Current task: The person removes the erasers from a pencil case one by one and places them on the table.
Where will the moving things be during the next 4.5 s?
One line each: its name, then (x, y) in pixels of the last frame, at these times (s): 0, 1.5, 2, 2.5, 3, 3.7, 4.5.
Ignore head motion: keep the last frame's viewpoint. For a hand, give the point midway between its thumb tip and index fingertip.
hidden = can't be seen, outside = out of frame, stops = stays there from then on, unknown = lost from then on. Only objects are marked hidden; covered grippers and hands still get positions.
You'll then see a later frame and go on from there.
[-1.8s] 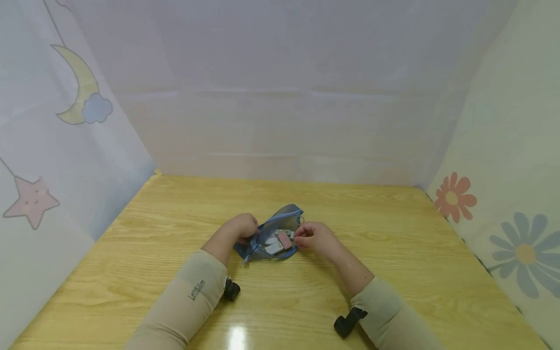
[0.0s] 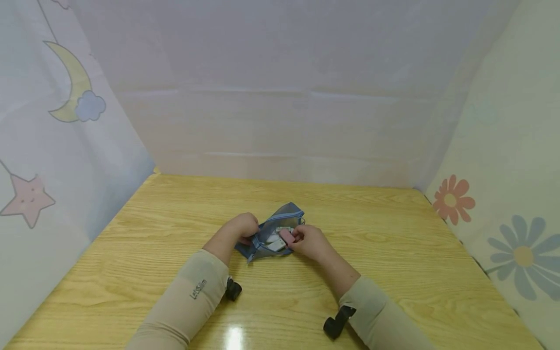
pink eraser: (287, 237) (301, 227) (315, 224) (330, 223) (335, 226) stops
right hand: (295, 244) (311, 228) (327, 225) (341, 224) (347, 228) (348, 227) (349, 224)

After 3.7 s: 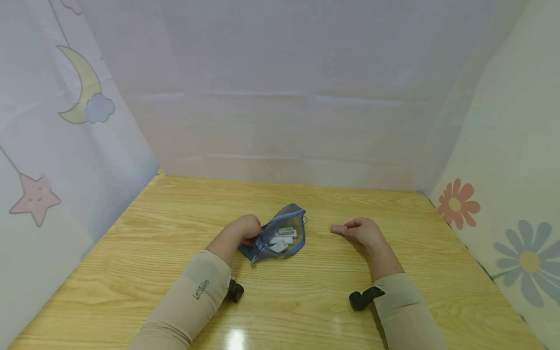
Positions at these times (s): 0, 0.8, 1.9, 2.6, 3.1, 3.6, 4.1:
right hand: (351, 229) (352, 226) (325, 225) (311, 231) (300, 238) (292, 242) (289, 244)

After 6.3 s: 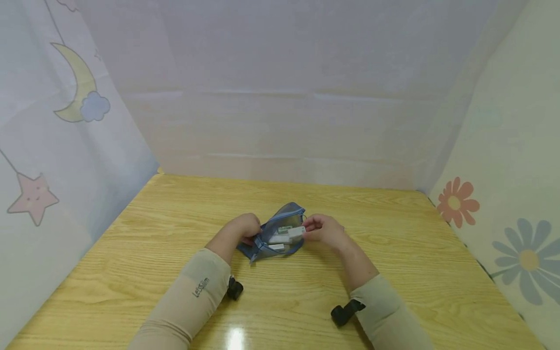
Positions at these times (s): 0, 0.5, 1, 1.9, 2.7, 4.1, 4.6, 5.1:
short grey-white eraser: (297, 231) (314, 222) (335, 215) (350, 222) (349, 224) (346, 226) (346, 226) hidden
right hand: (308, 232) (327, 223) (347, 217) (363, 223) (361, 225) (360, 226) (361, 223) (348, 220)

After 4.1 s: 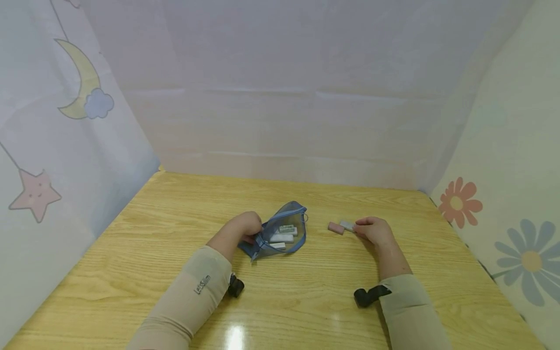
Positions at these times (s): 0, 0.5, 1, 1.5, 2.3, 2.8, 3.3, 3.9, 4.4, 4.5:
right hand: (362, 225) (362, 222) (350, 219) (334, 222) (316, 230) (307, 235) (303, 240) (299, 241) stops

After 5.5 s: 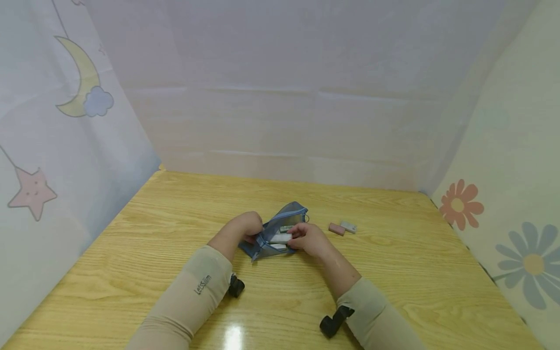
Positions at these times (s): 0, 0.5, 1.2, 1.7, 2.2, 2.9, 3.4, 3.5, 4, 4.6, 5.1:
long white eraser: (282, 237) (287, 236) (303, 229) (321, 224) (334, 224) (339, 231) (339, 233) stops
right hand: (294, 239) (301, 236) (316, 230) (335, 226) (349, 226) (353, 232) (353, 233) (353, 234) (354, 237) stops

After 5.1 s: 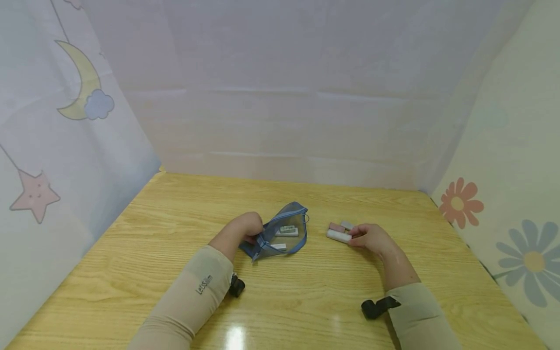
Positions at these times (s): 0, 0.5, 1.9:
right hand: (355, 239) (354, 238) (337, 228)

